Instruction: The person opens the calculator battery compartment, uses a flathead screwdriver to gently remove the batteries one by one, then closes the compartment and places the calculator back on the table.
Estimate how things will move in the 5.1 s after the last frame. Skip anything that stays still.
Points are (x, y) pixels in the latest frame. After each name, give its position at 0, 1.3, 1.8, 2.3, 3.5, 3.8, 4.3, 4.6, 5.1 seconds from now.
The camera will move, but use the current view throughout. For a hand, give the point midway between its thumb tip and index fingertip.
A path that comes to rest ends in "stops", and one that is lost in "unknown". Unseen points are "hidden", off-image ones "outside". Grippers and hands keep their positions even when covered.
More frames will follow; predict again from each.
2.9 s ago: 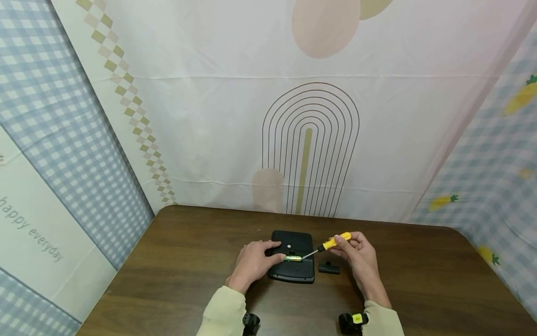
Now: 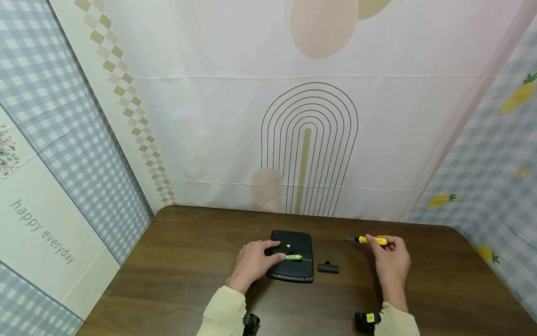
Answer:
yellow-handled screwdriver: (367, 240) (363, 251) (363, 253) hidden (364, 253) stops
right hand: (376, 237) (369, 254) (368, 254) (354, 241) (302, 251) (300, 255) (294, 260) stops

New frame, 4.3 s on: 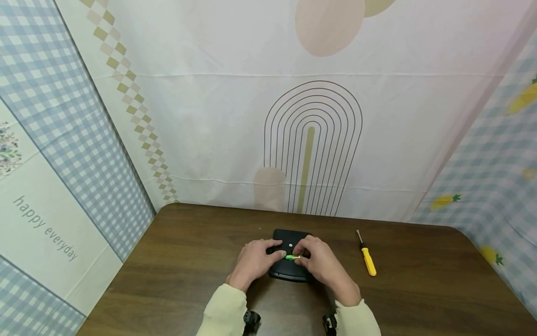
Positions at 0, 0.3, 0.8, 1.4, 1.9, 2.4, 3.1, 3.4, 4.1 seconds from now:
green battery: (294, 258) (293, 257) (295, 257) (296, 253) (304, 249) (317, 245) (326, 246) stops
right hand: (296, 259) (296, 258) (296, 260) (298, 256) (307, 250) (319, 246) (329, 247) stops

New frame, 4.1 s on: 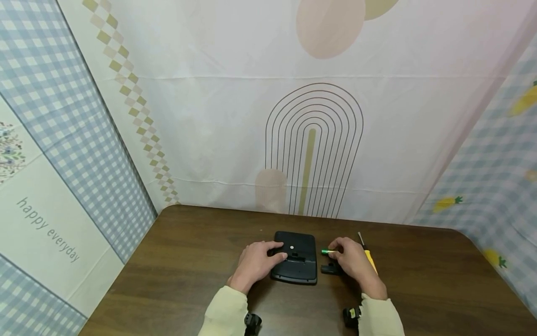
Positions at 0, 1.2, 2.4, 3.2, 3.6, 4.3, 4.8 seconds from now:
black battery cover: (331, 269) (331, 269) (330, 269) (330, 268) (331, 263) (321, 254) (307, 253)
right hand: (332, 252) (336, 249) (332, 264) (332, 262) (333, 256) (325, 248) (312, 248)

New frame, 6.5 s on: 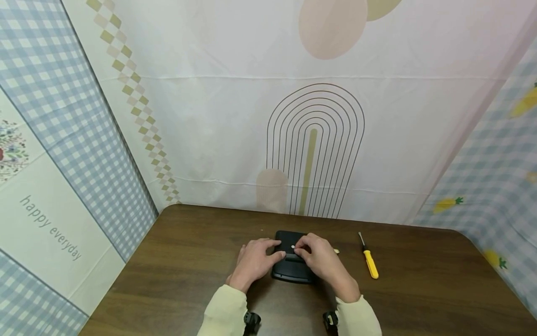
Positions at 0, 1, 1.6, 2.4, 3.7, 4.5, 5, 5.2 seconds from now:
black desktop calculator: (295, 257) (295, 257) (295, 257) (297, 256) (297, 247) (295, 238) stops
left hand: (284, 247) (285, 248) (285, 247) (279, 249) (280, 237) (278, 230) stops
right hand: (297, 251) (298, 250) (310, 249) (313, 249) (320, 238) (318, 235) stops

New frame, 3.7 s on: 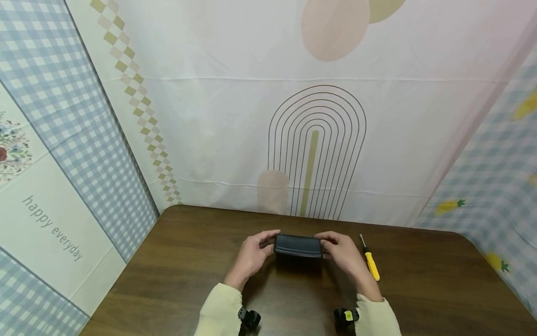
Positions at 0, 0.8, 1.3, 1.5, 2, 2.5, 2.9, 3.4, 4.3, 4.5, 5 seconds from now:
left hand: (281, 239) (279, 232) (278, 232) (278, 232) (277, 234) (277, 236) (277, 238) (277, 242) (276, 247) stops
right hand: (321, 240) (319, 237) (321, 236) (321, 235) (319, 237) (319, 238) (319, 239) (319, 243) (317, 248) stops

